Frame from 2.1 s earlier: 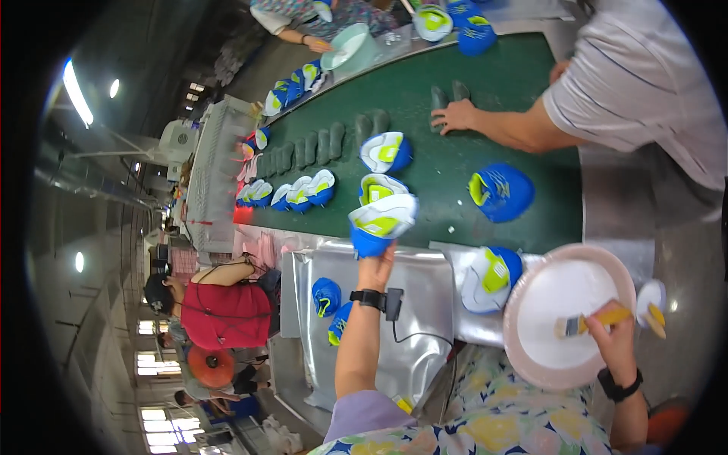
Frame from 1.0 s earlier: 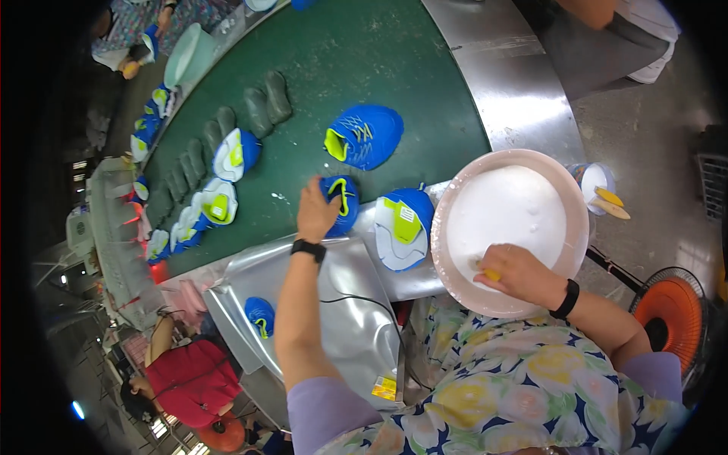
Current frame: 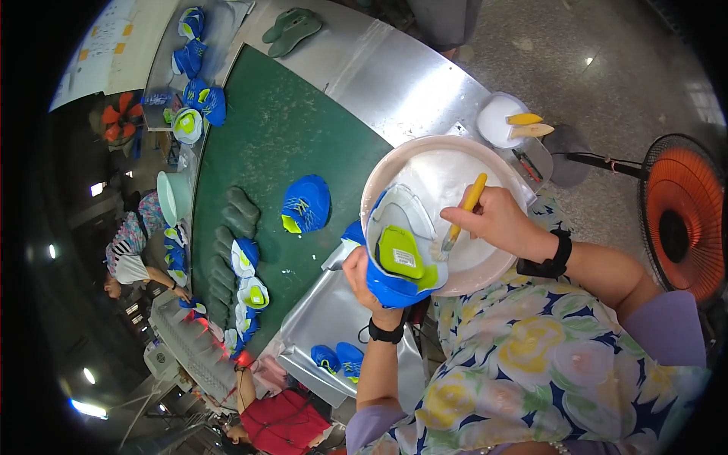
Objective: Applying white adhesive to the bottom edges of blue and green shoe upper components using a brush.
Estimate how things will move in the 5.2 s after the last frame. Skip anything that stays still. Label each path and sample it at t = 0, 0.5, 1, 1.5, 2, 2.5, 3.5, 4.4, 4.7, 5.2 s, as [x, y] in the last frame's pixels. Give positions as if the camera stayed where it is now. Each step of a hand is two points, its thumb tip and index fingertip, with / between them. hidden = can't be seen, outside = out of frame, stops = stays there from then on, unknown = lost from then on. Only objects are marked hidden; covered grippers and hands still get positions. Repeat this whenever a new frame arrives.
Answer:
yellow-handled glue brush: [463, 213] [449, 209] [441, 210] [434, 231] [423, 202] [402, 222] [440, 168] [401, 179] [409, 187] [463, 196]
blue and green shoe upper: [404, 250] [415, 266] [415, 270] [410, 265] [400, 269] [376, 262] [244, 294] [248, 287] stops
blue and green shoe upper: [245, 256] [245, 256] [245, 256] [245, 256] [245, 256] [245, 256] [245, 256] [245, 256] [251, 261] [331, 329]
left hand: [395, 261]/[368, 246] [384, 247]/[393, 233] [390, 256]/[408, 244] [393, 256]/[415, 254] [363, 259]/[369, 237] [391, 281]/[387, 265] [252, 296]/[259, 286] [267, 292]/[268, 288] [274, 250]/[270, 255] [339, 312]/[338, 314]
right hand: [448, 215]/[461, 221] [444, 219]/[451, 206] [432, 232]/[442, 210] [430, 249]/[433, 231] [413, 215]/[431, 204] [401, 236]/[394, 227] [435, 171]/[430, 167] [405, 183]/[401, 180] [410, 190]/[413, 186] [469, 193]/[464, 187]

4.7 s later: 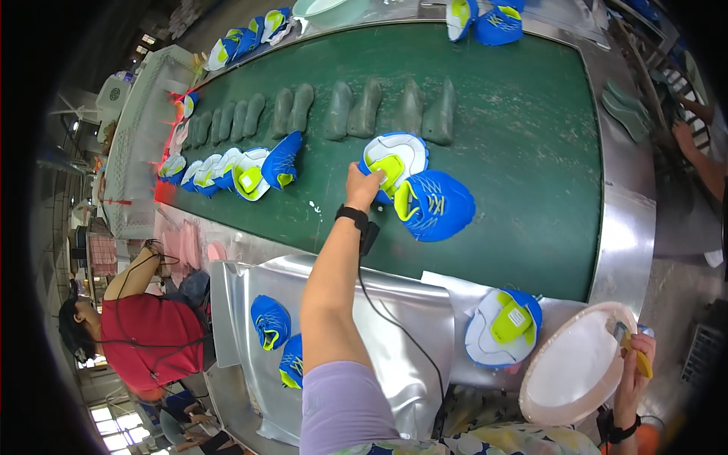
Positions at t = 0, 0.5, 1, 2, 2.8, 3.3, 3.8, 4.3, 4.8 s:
yellow-handled glue brush: [631, 347] [622, 374] [585, 380] [643, 359] [630, 389] [630, 374] [631, 366] [616, 358] [597, 374]
blue and green shoe upper: [394, 163] [400, 357] [433, 357] stops
blue and green shoe upper: [435, 205] [435, 205] [452, 224] [565, 358] [551, 386] [577, 400] [542, 331] [323, 164] [335, 174]
left hand: [381, 171]/[363, 165] [397, 328]/[389, 326] [430, 228]/[435, 214] [562, 378]/[554, 327] [547, 363]/[549, 355] [570, 363]/[571, 353] [499, 305]/[498, 273] [322, 178]/[323, 176] [473, 305]/[478, 270]
right hand: [635, 352]/[631, 347] [626, 376]/[629, 371] [576, 387]/[587, 377] [638, 364]/[639, 357] [624, 400]/[631, 386] [620, 386]/[625, 378] [632, 367]/[634, 367] [623, 352]/[625, 350] [596, 373]/[601, 371]

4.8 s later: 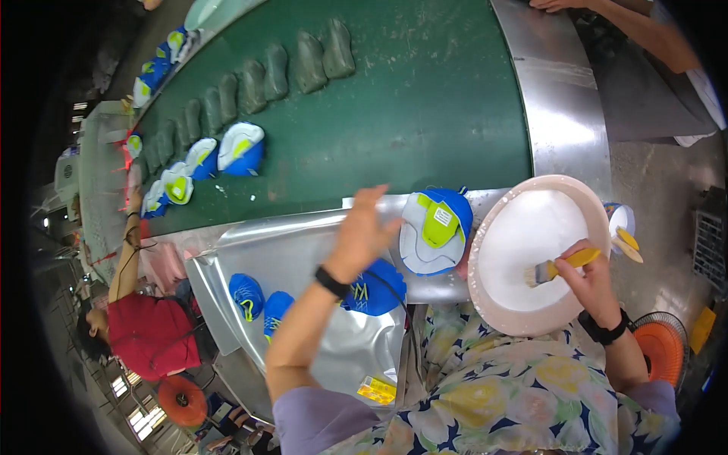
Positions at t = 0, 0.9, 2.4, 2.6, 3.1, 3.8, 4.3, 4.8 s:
yellow-handled glue brush: [562, 265] [554, 286] [573, 290] [586, 257] [596, 234] [593, 232] [562, 277] [540, 276]
blue and green shoe upper: [373, 287] [373, 287] [373, 287] [373, 287] [373, 287] [373, 287] [373, 287] [371, 315]
blue and green shoe upper: [435, 231] [398, 227] [517, 316] [539, 299] [435, 200] [211, 154] [207, 167] [207, 167]
left hand: [398, 221]/[387, 185] [392, 207]/[387, 191] [499, 274]/[498, 250] [505, 269]/[511, 249] [396, 208]/[387, 178] [229, 181]/[222, 174] [309, 297]/[308, 275] [343, 332]/[352, 314]
right hand: [560, 264]/[566, 261] [551, 296]/[558, 288] [568, 304]/[574, 285] [579, 274]/[583, 259] [595, 235]/[599, 235] [604, 222]/[603, 221] [560, 275]/[565, 273] [536, 281]/[541, 273]

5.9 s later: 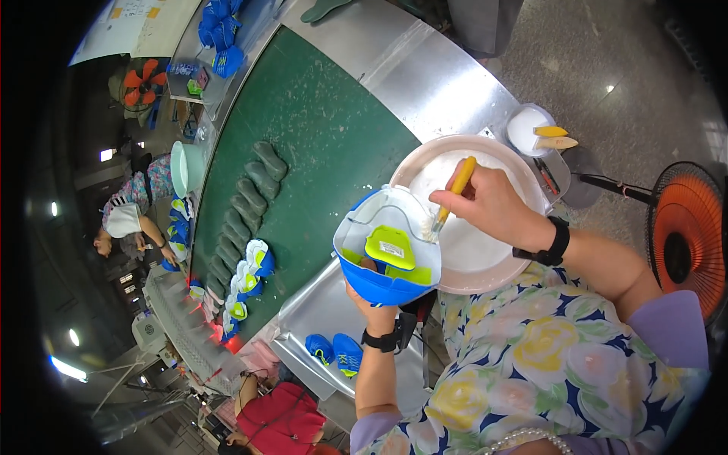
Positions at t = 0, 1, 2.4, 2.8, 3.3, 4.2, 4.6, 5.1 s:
yellow-handled glue brush: [453, 196] [412, 253] [458, 192] [455, 199] [435, 246] [455, 219] [461, 233] [427, 243]
blue and green shoe upper: [387, 247] [433, 283] [258, 266] stops
blue and green shoe upper: [347, 354] [347, 354] [347, 354] [347, 354] [381, 336] [390, 262] [392, 249] [435, 284]
left hand: [380, 262]/[369, 251] [417, 257]/[436, 246] [278, 276]/[272, 275] [342, 368]/[337, 364] [376, 355]/[369, 339] [378, 278]/[365, 259] [381, 261]/[361, 242] [410, 259]/[429, 247]
right hand: [437, 201]/[457, 196] [408, 266]/[410, 246] [460, 183]/[463, 180] [449, 193]/[452, 190] [435, 249]/[440, 241] [441, 224]/[460, 217] [449, 235]/[462, 231] [427, 261]/[426, 241]

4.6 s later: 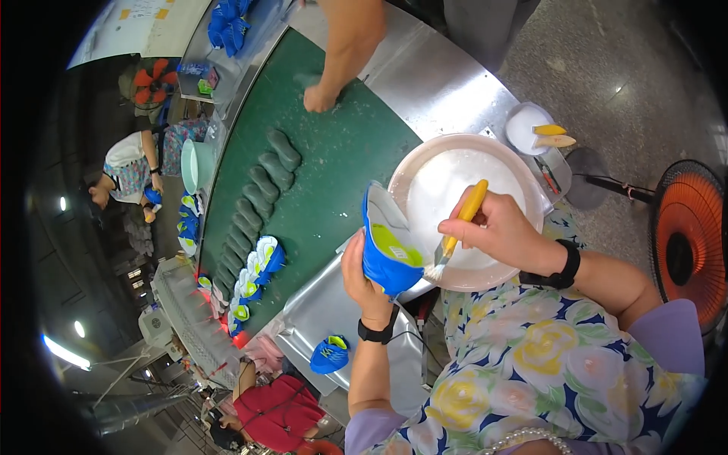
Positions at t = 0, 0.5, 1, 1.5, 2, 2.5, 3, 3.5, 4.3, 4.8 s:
yellow-handled glue brush: [457, 227] [423, 236] [424, 215] [435, 195] [470, 183] [449, 206] [477, 241] [468, 193] [463, 219] [430, 227]
blue and green shoe upper: [330, 355] [330, 355] [330, 355] [330, 355] [330, 355] [346, 351] [324, 322] [338, 290] [393, 234] [441, 276]
blue and green shoe upper: [390, 242] [435, 275] [402, 265] [352, 263] [268, 250] stops
left hand: [381, 254]/[362, 236] [410, 254]/[429, 242] [378, 249]/[392, 227] [358, 251]/[358, 228] [283, 253]/[274, 252] [356, 350]/[344, 349] [343, 319]/[331, 310] [341, 294]/[332, 278] [384, 247]/[358, 232] [409, 249]/[422, 236]
right hand: [445, 229]/[458, 226] [423, 253]/[422, 234] [425, 230]/[432, 211] [429, 202]/[443, 191] [467, 172]/[470, 171] [446, 211]/[448, 201] [477, 260]/[473, 246] [464, 206]/[472, 195] [451, 215]/[462, 218] [432, 250]/[432, 230]

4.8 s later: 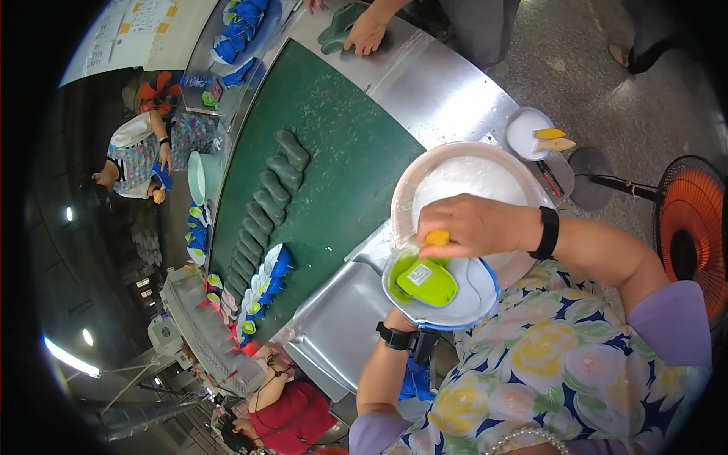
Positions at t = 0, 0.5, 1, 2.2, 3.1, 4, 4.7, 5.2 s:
yellow-handled glue brush: [429, 240] [441, 207] [485, 206] [472, 232] [454, 273] [458, 221] [426, 255] [434, 220]
blue and green shoe upper: [440, 289] [409, 271] [295, 249] [280, 262] stops
blue and green shoe upper: hidden hidden hidden [358, 316] [368, 304] [405, 259] [448, 288] [425, 274]
blue and green shoe upper: hidden hidden hidden [386, 333] [394, 322] [369, 301] stops
left hand: [412, 261]/[424, 247] [390, 248]/[399, 233] [307, 255]/[301, 249] [368, 338]/[345, 324] [385, 335]/[381, 314] [395, 266]/[374, 251] [426, 260]/[439, 243] [390, 258]/[411, 245]
right hand: [432, 263]/[431, 243] [437, 227]/[447, 210] [486, 204]/[491, 200] [468, 234]/[473, 228] [454, 278]/[455, 268] [447, 225]/[462, 218] [426, 269]/[424, 252] [435, 238]/[441, 219]

